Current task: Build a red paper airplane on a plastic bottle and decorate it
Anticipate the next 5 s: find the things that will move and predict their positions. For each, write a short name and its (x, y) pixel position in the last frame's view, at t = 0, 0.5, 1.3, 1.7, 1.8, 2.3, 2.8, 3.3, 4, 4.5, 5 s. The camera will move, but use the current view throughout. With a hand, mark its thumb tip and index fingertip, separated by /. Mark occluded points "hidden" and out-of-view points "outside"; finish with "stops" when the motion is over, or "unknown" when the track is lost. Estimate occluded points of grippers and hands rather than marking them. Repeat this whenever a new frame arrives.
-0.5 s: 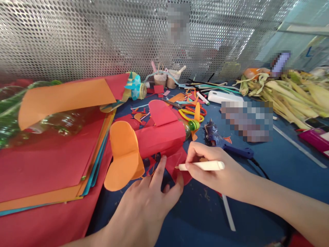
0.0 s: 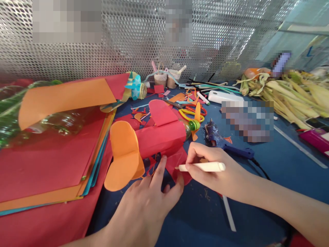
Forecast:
white marker pen: (202, 167) (200, 164) (197, 157) (197, 157) (197, 157) (201, 158) (210, 161) (206, 159) (210, 153) (207, 154) (199, 157)
right hand: (188, 167)/(196, 170) (186, 165)/(194, 168) (185, 155)/(190, 157) (186, 156)/(191, 158) (185, 156)/(191, 158) (189, 156)/(195, 160) (196, 160)/(203, 162) (190, 159)/(197, 161) (200, 154)/(206, 158) (197, 155)/(203, 158) (187, 157)/(194, 159)

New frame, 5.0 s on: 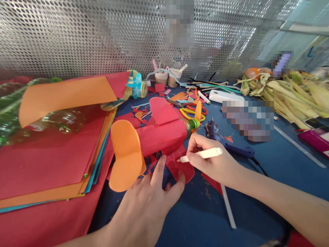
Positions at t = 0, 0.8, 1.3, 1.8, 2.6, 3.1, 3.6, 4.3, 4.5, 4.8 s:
white marker pen: (200, 155) (194, 154) (205, 150) (204, 150) (200, 149) stops
left hand: (157, 187)/(178, 175) (156, 185)/(179, 174) (152, 191)/(180, 175) stops
right hand: (188, 155)/(195, 158) (181, 152)/(187, 154) (191, 144)/(196, 150) (190, 147)/(197, 151) (187, 147)/(193, 150) (186, 148)/(191, 151) stops

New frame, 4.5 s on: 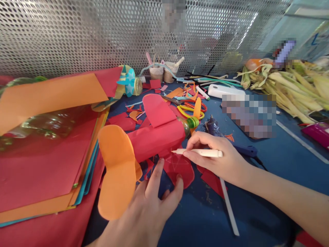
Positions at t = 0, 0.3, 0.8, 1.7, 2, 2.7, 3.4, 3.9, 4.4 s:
right hand: (183, 153)/(190, 154) (183, 153)/(190, 155) (182, 156)/(192, 156) (184, 155)/(193, 157) (185, 153)/(194, 155) (185, 153)/(195, 155) stops

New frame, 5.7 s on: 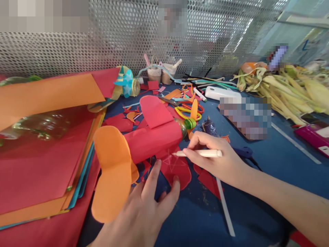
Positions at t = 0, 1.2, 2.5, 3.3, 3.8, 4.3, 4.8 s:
left hand: (142, 205)/(176, 183) (147, 197)/(174, 180) (150, 193)/(173, 178) (147, 197)/(173, 180) stops

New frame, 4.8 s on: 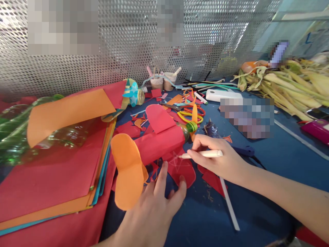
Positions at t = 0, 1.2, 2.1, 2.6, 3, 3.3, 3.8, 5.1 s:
white marker pen: (201, 154) (198, 155) (199, 155) (201, 160) (199, 161) (196, 161) stops
right hand: (188, 153)/(199, 158) (184, 155)/(194, 158) (185, 154)/(195, 157) (186, 158)/(197, 163) (184, 161)/(194, 164) (183, 163)/(190, 164) stops

